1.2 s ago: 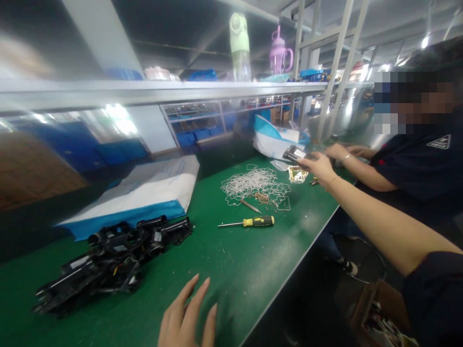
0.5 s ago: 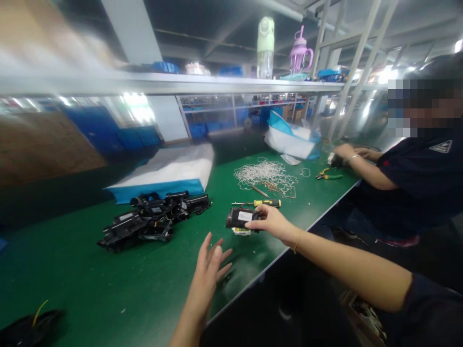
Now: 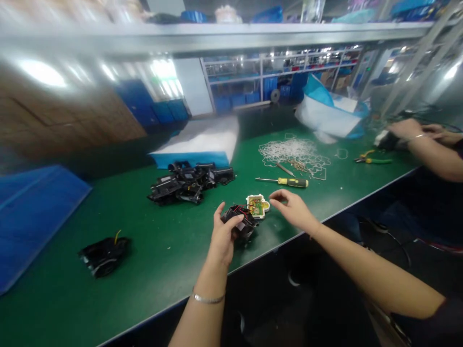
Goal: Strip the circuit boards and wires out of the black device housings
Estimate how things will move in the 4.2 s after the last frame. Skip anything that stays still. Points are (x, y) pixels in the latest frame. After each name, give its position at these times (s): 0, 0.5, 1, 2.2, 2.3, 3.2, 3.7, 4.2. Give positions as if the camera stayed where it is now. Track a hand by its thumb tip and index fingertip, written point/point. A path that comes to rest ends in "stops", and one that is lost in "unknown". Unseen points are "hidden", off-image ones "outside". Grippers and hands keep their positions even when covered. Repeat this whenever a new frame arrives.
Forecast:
black device housing: (241, 224) (232, 226) (233, 231) (250, 230) (250, 231) (249, 226) stops
circuit board in white plastic holder: (257, 205) (256, 208) (270, 201) (271, 208) stops
green and yellow cutting pliers: (370, 158) (370, 158) (370, 158) (370, 158) (370, 158) (370, 158) (370, 158) (327, 198)
left hand: (242, 214)/(225, 203) (236, 216)/(217, 203) (230, 219)/(227, 211) (249, 223)/(247, 220) (246, 222)/(247, 221) (244, 211)/(249, 209) (240, 215)/(247, 221) (250, 219)/(249, 211)
right hand: (270, 201)/(269, 199) (256, 216)/(258, 198) (276, 206)/(269, 196) (276, 218)/(268, 209) (276, 218)/(268, 210) (307, 191)/(303, 183) (337, 191)/(332, 184) (336, 202)/(332, 198)

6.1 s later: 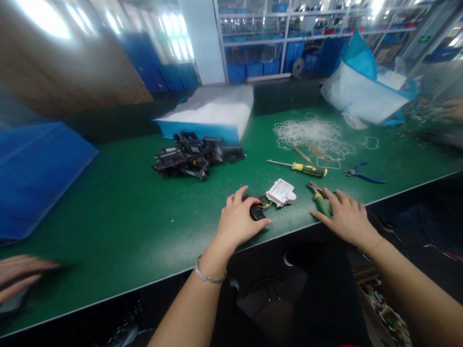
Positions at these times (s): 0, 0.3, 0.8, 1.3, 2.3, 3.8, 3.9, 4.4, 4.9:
black device housing: (255, 208) (256, 211) (254, 214) (254, 215) (254, 216) (238, 208) (230, 205) stops
circuit board in white plastic holder: (281, 193) (281, 193) (281, 193) (281, 193) (281, 193) (272, 200) (278, 199) (306, 210) (285, 195)
green and yellow cutting pliers: (320, 199) (316, 202) (290, 236) (280, 233) (278, 229) (329, 196) stops
left hand: (270, 221)/(260, 203) (267, 224)/(258, 202) (263, 230)/(259, 211) (263, 230)/(258, 209) (263, 231)/(257, 205) (243, 222)/(240, 189) (237, 219)/(232, 191) (237, 220)/(234, 196) (237, 221)/(230, 190)
right hand: (314, 209)/(325, 188) (319, 212)/(321, 196) (292, 238)/(285, 241) (282, 231)/(279, 237) (276, 226)/(276, 228) (267, 205)/(264, 192) (275, 202)/(273, 192) (302, 211)/(300, 204) (249, 234)/(234, 216)

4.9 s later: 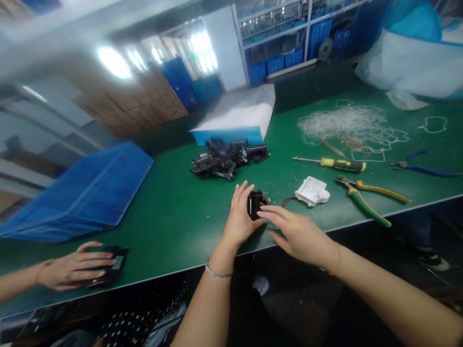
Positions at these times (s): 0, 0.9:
right hand: (276, 230)/(260, 212) (265, 201)/(268, 191)

